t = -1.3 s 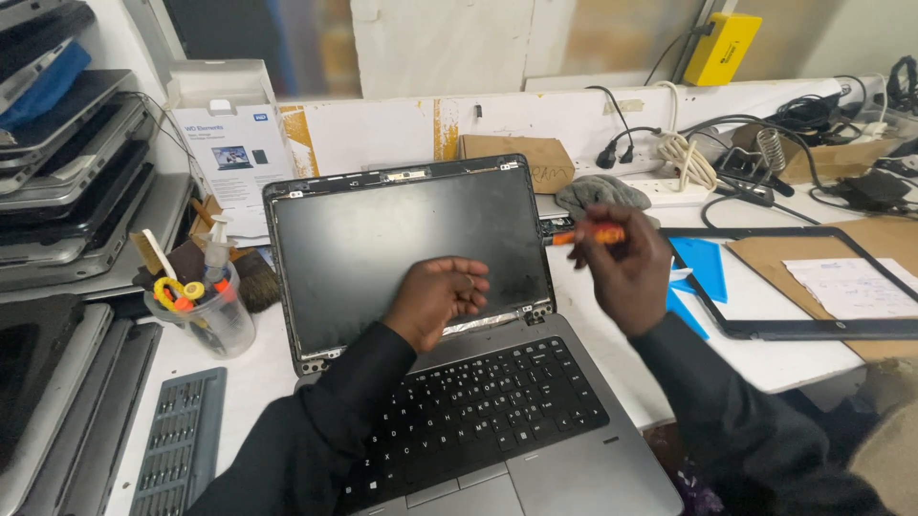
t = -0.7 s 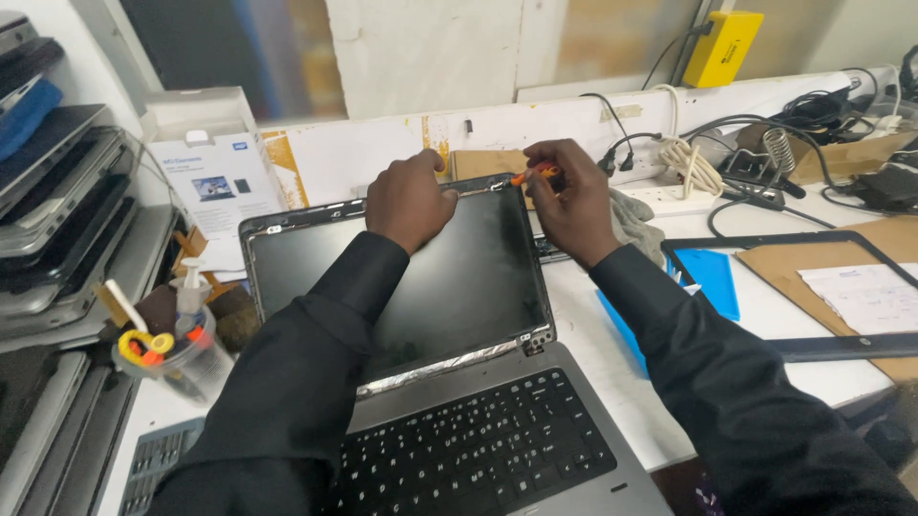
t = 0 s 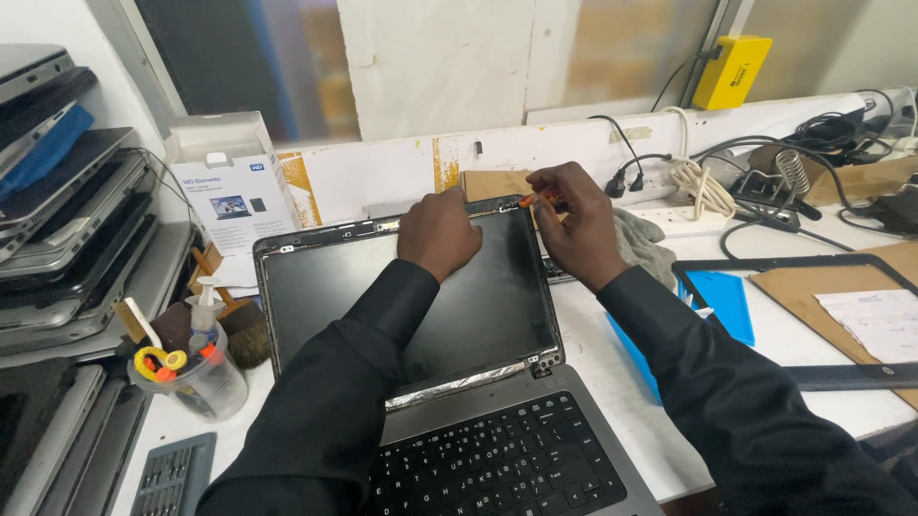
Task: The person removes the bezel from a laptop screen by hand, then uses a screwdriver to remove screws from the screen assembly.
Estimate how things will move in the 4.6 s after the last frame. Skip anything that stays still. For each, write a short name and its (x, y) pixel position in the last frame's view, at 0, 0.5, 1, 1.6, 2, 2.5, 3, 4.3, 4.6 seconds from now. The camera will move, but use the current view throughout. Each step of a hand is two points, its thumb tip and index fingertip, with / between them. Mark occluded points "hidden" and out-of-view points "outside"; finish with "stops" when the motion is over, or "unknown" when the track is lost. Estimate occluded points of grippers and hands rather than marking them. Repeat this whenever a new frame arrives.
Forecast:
orange-handled screwdriver: (539, 198) (533, 197) (537, 194) (521, 193) (522, 202) (523, 203) (527, 203) (548, 244) (454, 341)
left hand: (470, 231)/(457, 209) (471, 231)/(458, 208) (471, 231)/(459, 209) (469, 230)/(456, 215) (469, 230)/(456, 217) (469, 231)/(456, 219) (483, 223)/(471, 199) (440, 262)/(438, 272) (324, 411)/(331, 399)
right hand: (538, 194)/(534, 181) (538, 196)/(524, 177) (541, 197)/(524, 176) (522, 192)/(505, 182) (535, 210)/(510, 199) (537, 204)/(516, 200) (535, 212)/(519, 203) (552, 247)/(546, 224) (453, 346)/(440, 326)

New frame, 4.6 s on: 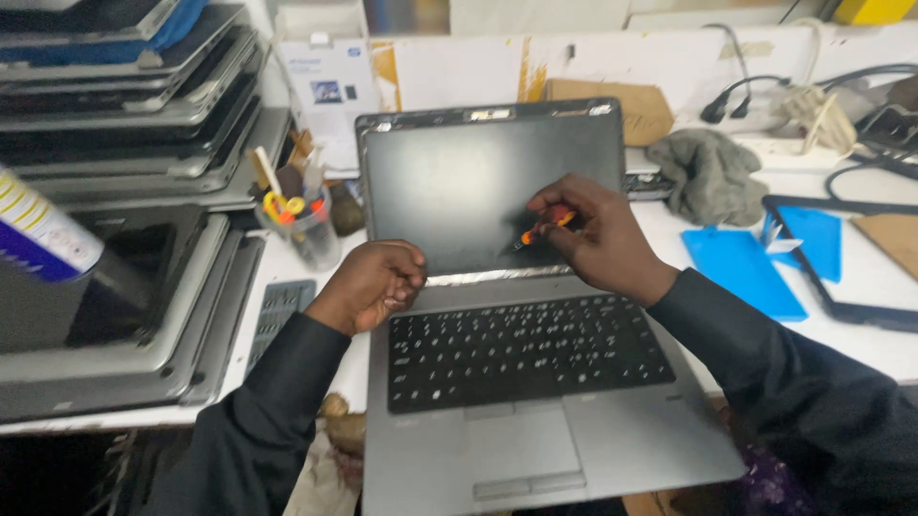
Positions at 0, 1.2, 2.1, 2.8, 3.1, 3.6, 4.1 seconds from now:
orange-handled screwdriver: (545, 224) (406, 279) (386, 288) (390, 292) stops
left hand: (418, 270)/(424, 263) (380, 309)/(393, 306) (381, 315)/(393, 306) stops
right hand: (543, 229)/(535, 208) (417, 284)/(394, 267) (397, 296)/(385, 290) (399, 301)/(397, 289) (410, 300)/(399, 292) (410, 296)/(390, 286) (407, 302)/(402, 293)

